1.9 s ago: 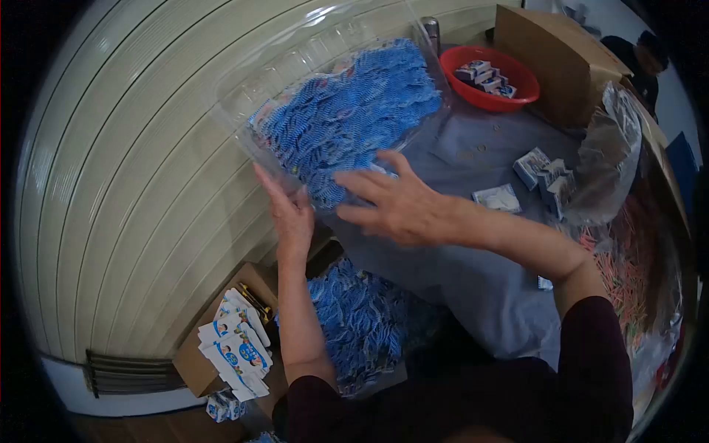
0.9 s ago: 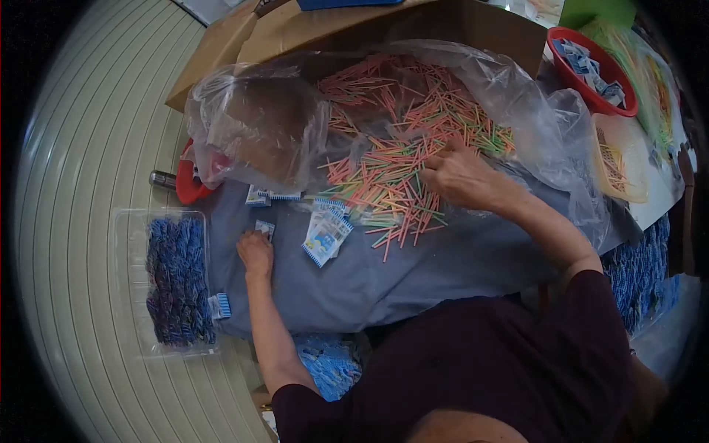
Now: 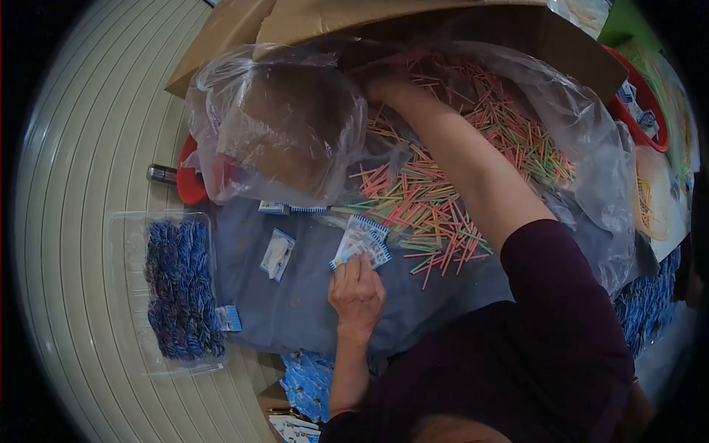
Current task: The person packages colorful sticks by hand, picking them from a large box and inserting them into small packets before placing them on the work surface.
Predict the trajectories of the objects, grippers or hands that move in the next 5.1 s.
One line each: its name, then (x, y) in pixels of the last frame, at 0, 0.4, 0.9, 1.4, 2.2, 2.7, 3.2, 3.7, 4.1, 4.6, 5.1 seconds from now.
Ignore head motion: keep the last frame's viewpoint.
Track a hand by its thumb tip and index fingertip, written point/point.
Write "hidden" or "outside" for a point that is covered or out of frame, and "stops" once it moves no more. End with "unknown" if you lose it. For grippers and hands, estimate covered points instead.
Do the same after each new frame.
blue and white printed packet: (360, 244) (361, 243) (360, 243) (357, 244) (351, 252) (417, 222) (429, 205) (400, 273) (377, 295) (359, 297) (377, 299)
bunch of colorful sticks: hidden (378, 62) (413, 62) (414, 70) (441, 83) (458, 196) (449, 197) (403, 282) (371, 304) hidden hidden
left hand: (370, 272)/(365, 254) (357, 268)/(357, 257) (360, 276)/(362, 263) (360, 278)/(357, 262) (349, 274)/(338, 268) (428, 243)/(418, 231) (440, 220)/(433, 203) (388, 283)/(385, 271) (372, 300)/(364, 292) (356, 297)/(347, 290) (370, 300)/(368, 291)
right hand: (352, 91)/(357, 85) (376, 80)/(375, 66) (387, 67)/(391, 65) (388, 81)/(395, 71) (406, 73)/(391, 82) (429, 189)/(387, 219) (440, 157)/(394, 159) (424, 286)/(390, 261) (401, 275)/(383, 277) (387, 312)/(370, 310) (392, 301)/(395, 298)

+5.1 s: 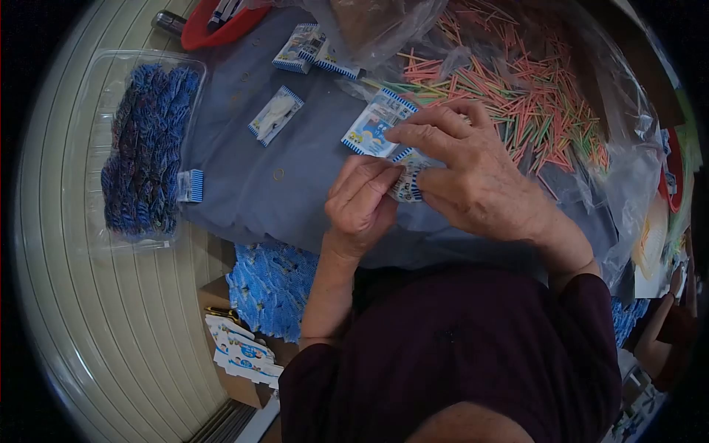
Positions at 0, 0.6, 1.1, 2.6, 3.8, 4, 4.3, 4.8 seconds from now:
blue and white printed packet: (408, 181) (316, 188) (300, 185) stops
blue and white printed packet: hidden (381, 128) (381, 128) (385, 121) (388, 126) (401, 121) (456, 123) (472, 112)
bunch of colorful sticks: hidden hidden hidden outside (516, 68) (562, 71) (527, 93) (524, 79)
left hand: (389, 184)/(400, 167) (320, 199)/(313, 186) (384, 157)/(370, 133) (386, 148)/(391, 130) (378, 146)/(372, 137) (397, 139)/(388, 129) (452, 140)/(444, 127) (470, 130)/(467, 114)
right hand: (430, 188)/(437, 184) (543, 91)/(542, 83) (450, 6)/(462, 2) (503, 5)/outside (487, 61)/(477, 63) (558, 47)/(519, 40) (517, 62)/(452, 83) (502, 56)/(458, 83)

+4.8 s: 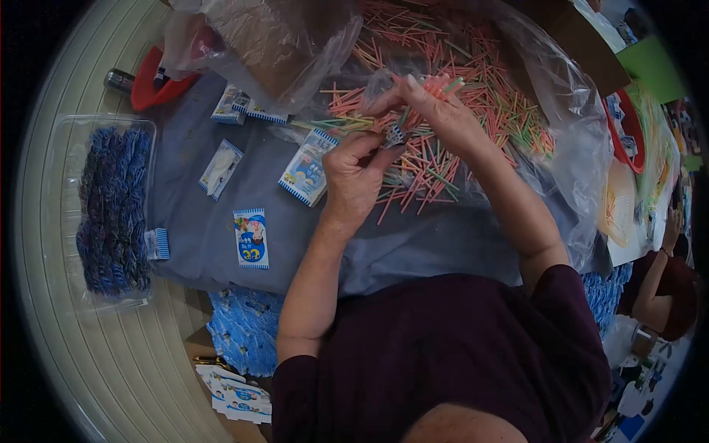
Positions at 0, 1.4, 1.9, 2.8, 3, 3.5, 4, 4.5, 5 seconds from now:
blue and white printed packet: (394, 135) (261, 243) stops
blue and white printed packet: (308, 166) (308, 166) (319, 157) (320, 160) (345, 149) (419, 128) (424, 129) (425, 95) (388, 191)
bunch of colorful sticks: hidden hidden hidden (467, 82) (482, 79) (481, 96) (478, 101) (431, 81) (392, 199)
left hand: (395, 153)/(389, 139) (262, 251)/(250, 239) (327, 181)/(324, 167) (311, 182)/(308, 171) (335, 169)/(324, 158) (413, 146)/(406, 132) (417, 143)/(413, 132) (414, 118)/(412, 101) (376, 201)/(377, 181)
right hand: (402, 78)/(371, 113) (389, 124)/(401, 98) (412, 105)/(405, 87) (438, 66)/(415, 81) (480, 50)/(428, 61) (456, 84)/(412, 102) (451, 90)/(410, 101) (454, 49)/(412, 48) (428, 214)/(402, 177)

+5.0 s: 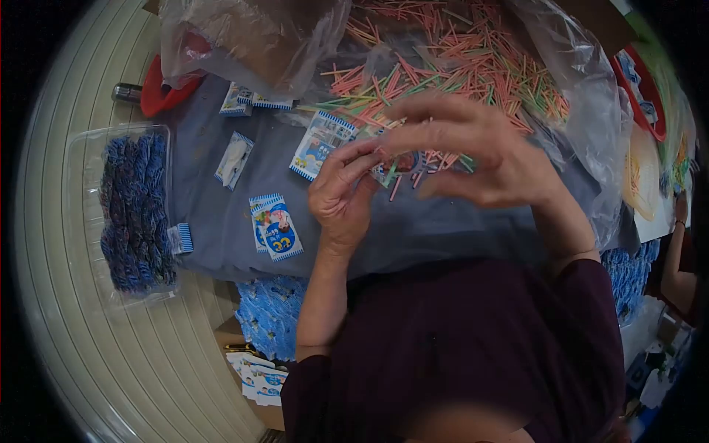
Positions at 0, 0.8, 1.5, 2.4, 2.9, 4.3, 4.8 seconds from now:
blue and white printed packet: (390, 164) (376, 201) (278, 223) stops
blue and white printed packet: (321, 145) (321, 145) (321, 145) (325, 138) (325, 137) (399, 103) (403, 86)
bunch of colorful sticks: hidden hidden hidden hidden outside (427, 73) (396, 112)
left hand: (379, 175)/(377, 154) (385, 198)/(383, 184) (276, 231)/(261, 221) (333, 168)/(327, 150) (327, 164)/(323, 150) (400, 119)/(393, 109) (410, 110)/(407, 95)
right hand: (427, 183)/(389, 144) (403, 201)/(383, 193) (373, 5)/outside (345, 1)/outside outside (388, 69)/(368, 81) (394, 45)/(366, 50)

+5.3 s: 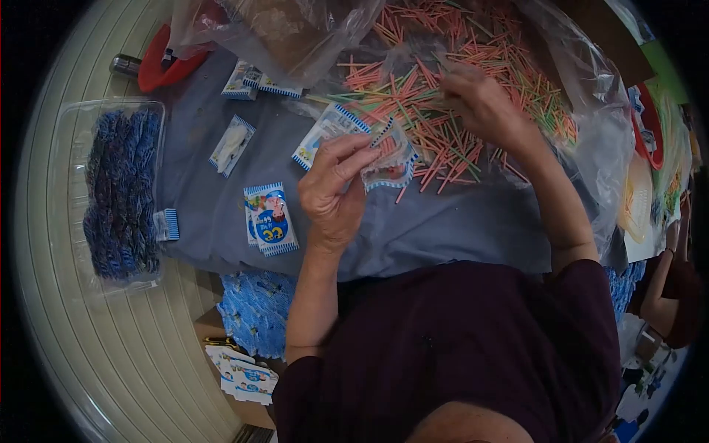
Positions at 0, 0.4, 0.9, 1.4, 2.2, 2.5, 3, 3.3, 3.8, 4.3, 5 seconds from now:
blue and white printed packet: (388, 157) (397, 153) (408, 162) (395, 176) (401, 184) (389, 196) (288, 225) (268, 222) stops
blue and white printed packet: (323, 135) (323, 135) (323, 135) (323, 135) (323, 135) (323, 135) (323, 135) (323, 135) (336, 129) stops
left hand: (364, 168)/(374, 152) (401, 167)/(400, 151) (402, 179)/(393, 162) (384, 191)/(380, 177) (385, 201)/(383, 192) (383, 209)/(386, 200) (270, 226)/(264, 214) (320, 195)/(305, 172) (342, 156)/(337, 140) (344, 152)/(340, 139) (340, 153)/(339, 145)
right hand: (457, 102)/(434, 89) (413, 155)/(404, 138) (417, 164)/(414, 154) (408, 180)/(393, 178) (398, 196)/(389, 193) (378, 203)/(368, 194) (437, 37)/(423, 23) outside (485, 0)/outside (484, 6)/outside (484, 13)/outside

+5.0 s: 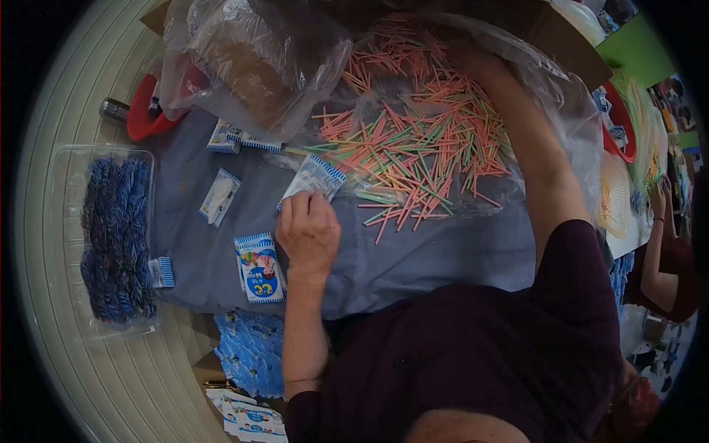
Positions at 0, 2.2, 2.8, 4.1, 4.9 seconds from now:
blue and white printed packet: (314, 182) (380, 180) (385, 186) (377, 207) (354, 243)
left hand: (320, 202)/(318, 195) (378, 194)/(373, 184) (377, 201)/(371, 189) (384, 218)/(373, 194) (369, 241)/(362, 228)
right hand: (446, 46)/(437, 33) (372, 187)/(343, 135) (446, 98)/(446, 86) (380, 201)/(367, 190) (377, 250)/(366, 243)

